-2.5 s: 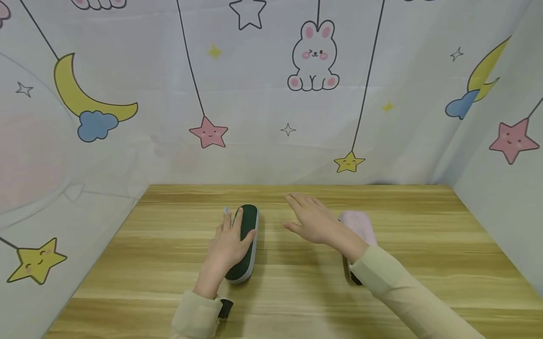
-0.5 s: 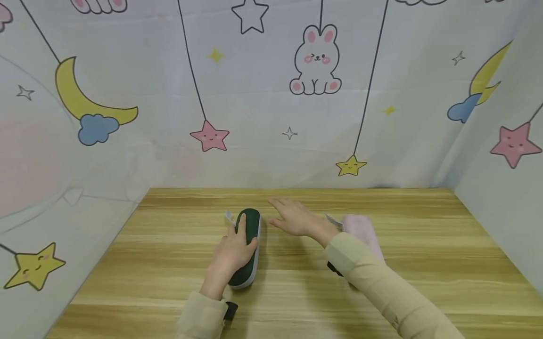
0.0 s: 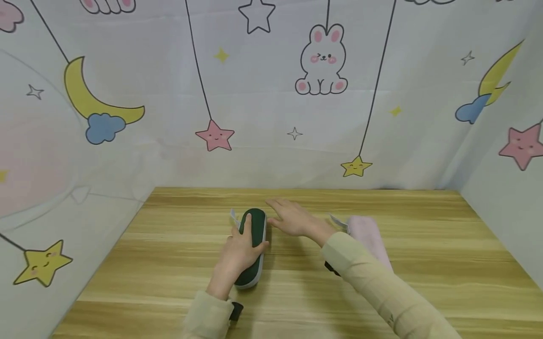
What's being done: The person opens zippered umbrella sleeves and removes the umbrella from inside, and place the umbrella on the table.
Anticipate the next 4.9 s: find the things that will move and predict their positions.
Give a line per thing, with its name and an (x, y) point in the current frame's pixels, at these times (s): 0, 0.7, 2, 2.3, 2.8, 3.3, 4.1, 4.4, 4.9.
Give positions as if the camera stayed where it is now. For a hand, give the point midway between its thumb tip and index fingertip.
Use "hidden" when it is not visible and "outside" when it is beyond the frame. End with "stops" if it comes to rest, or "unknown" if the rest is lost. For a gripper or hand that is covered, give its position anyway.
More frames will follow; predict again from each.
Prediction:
left hand: (254, 227) (255, 229) (258, 233) (259, 236) (261, 240) (264, 241) stops

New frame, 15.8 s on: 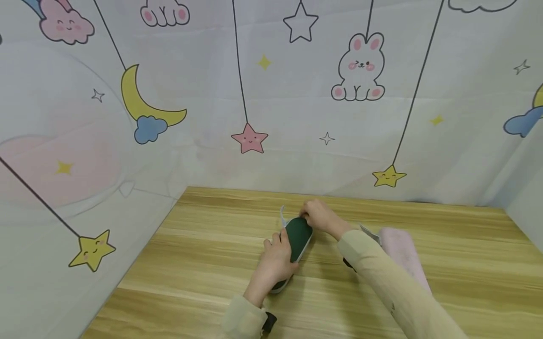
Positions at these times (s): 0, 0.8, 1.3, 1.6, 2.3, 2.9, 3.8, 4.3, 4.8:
right hand: (297, 215) (301, 216) (301, 217) (304, 218) (307, 218) (309, 221) (312, 223) stops

